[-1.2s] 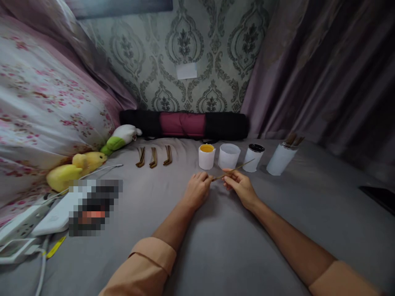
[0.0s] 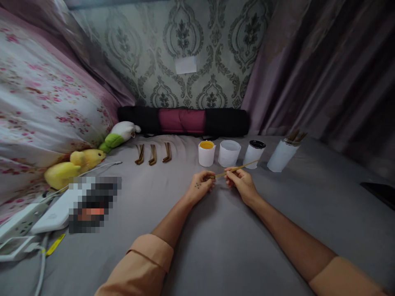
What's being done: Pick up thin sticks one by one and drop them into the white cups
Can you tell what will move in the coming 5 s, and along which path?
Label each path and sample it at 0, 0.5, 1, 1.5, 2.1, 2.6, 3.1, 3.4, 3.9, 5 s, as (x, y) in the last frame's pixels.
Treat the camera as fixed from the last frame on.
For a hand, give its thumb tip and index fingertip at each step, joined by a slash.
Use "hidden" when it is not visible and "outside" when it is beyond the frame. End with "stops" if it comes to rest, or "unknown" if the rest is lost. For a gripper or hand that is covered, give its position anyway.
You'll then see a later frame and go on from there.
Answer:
thin gold metal stick: (235, 169) (237, 169) (238, 168) (237, 168) (232, 172) (235, 170) (234, 170) (232, 170) (232, 169) (266, 148)
left hand: (213, 182)/(216, 176) (218, 179)/(218, 176) (214, 177)/(219, 178) (216, 180)/(220, 180) (215, 180)/(219, 180) (215, 180)/(218, 180) (214, 179)/(217, 180) (213, 179)/(216, 179) (213, 178)/(215, 178) (203, 173)/(207, 172)
right hand: (227, 171)/(225, 171) (228, 171)/(226, 170) (227, 172)/(226, 171) (228, 172)/(226, 172) (241, 165)/(238, 165) (259, 156)/(252, 159) (257, 157)/(255, 159) (256, 157)/(253, 158) (254, 154)/(252, 157) (299, 125)/(294, 131)

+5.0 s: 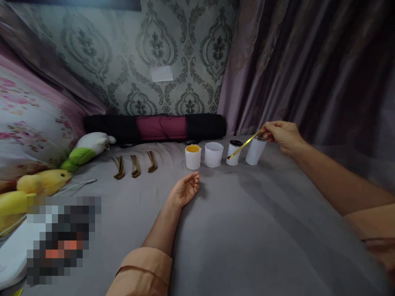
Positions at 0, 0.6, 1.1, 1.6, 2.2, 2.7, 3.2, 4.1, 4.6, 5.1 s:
thin gold metal stick: (244, 145) (254, 128) (251, 128) (245, 134) (238, 136) stops
right hand: (265, 124)/(262, 129) (274, 105)/(270, 109) (268, 105)/(263, 110) (253, 114)/(251, 118) (241, 124)/(240, 127) (238, 128)/(237, 131) stops

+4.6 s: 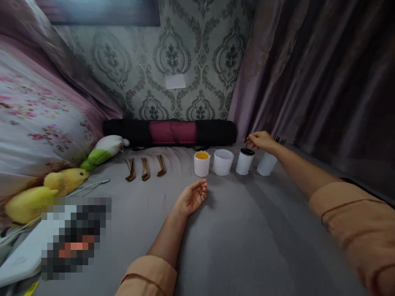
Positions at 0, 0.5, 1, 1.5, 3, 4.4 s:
right hand: (249, 136)/(247, 140) (249, 136)/(248, 140) (254, 134)/(251, 138) (265, 129)/(261, 133) (246, 155)/(243, 161) (222, 176)/(219, 181)

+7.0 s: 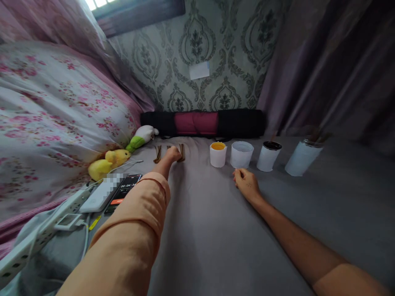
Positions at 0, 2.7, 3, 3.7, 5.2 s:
thin gold metal stick: hidden (181, 151) (181, 151) (181, 151) (188, 155)

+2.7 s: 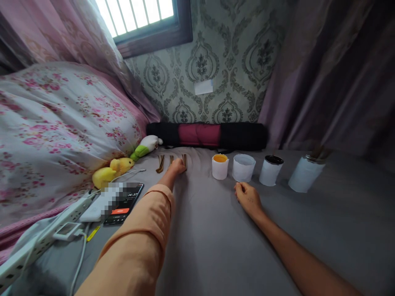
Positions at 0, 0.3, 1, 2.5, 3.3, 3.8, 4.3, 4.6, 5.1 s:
thin gold metal stick: (183, 162) (183, 162) (184, 162) (190, 166) (195, 168) (200, 172) (204, 172) (203, 171) (205, 168)

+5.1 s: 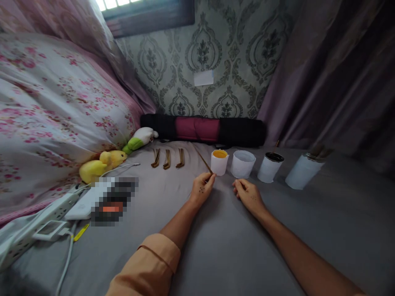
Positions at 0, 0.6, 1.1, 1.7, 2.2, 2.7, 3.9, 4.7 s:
thin gold metal stick: (206, 164) (213, 154) (231, 160) (243, 172) (246, 177) stops
left hand: (216, 176)/(217, 181) (218, 180)/(221, 177) (221, 184)/(224, 181) (221, 187)/(223, 183) (221, 188)/(222, 185) (222, 188)/(224, 187) (225, 183)/(227, 186) (228, 188)/(231, 191)

